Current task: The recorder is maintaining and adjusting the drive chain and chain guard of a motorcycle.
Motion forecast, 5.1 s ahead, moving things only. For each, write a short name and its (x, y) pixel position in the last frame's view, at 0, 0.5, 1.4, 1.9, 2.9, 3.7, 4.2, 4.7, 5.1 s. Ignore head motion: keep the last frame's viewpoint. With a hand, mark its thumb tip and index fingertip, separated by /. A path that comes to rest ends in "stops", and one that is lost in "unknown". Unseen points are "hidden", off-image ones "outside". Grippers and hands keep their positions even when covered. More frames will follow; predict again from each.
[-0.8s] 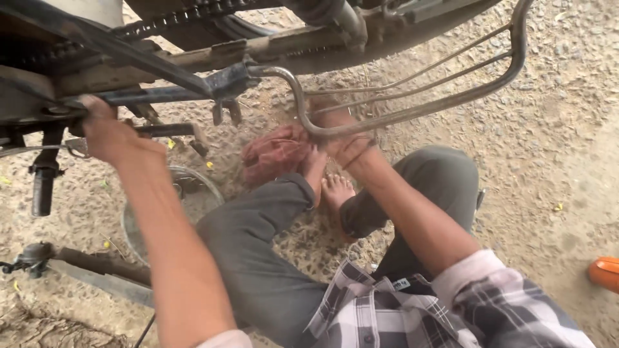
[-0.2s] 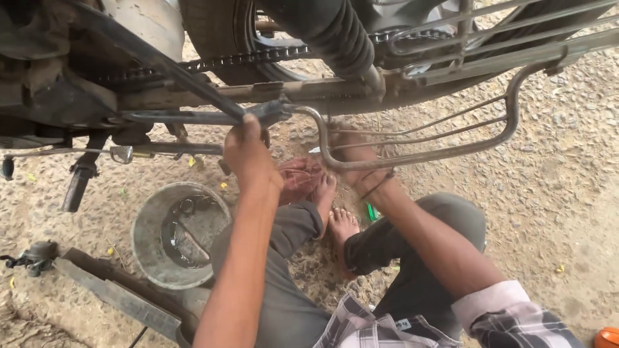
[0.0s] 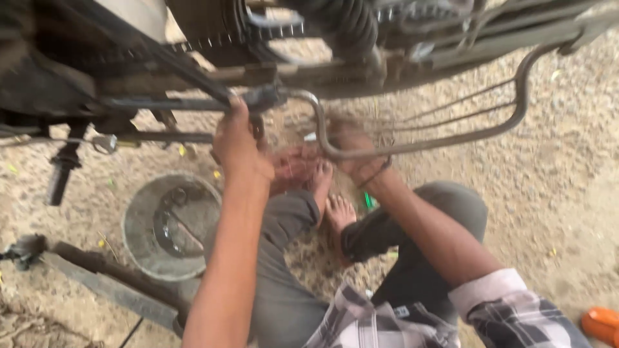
flat metal scraper blade: hidden hidden (322, 106) (342, 96) (360, 95) (346, 91) (329, 74) hidden hidden
left hand: (239, 103)/(246, 110) (264, 98)/(258, 104) (260, 89)/(256, 94) (257, 90)/(252, 96) (259, 89)/(253, 96) (254, 91)/(251, 100) stops
right hand: (327, 124)/(319, 123) (336, 108)/(329, 106) (327, 116)/(323, 110) (352, 103)/(347, 101) (356, 111)/(355, 103) (351, 113)/(346, 89) (350, 100)/(343, 81) (339, 132)/(332, 99) (353, 141)/(361, 113)

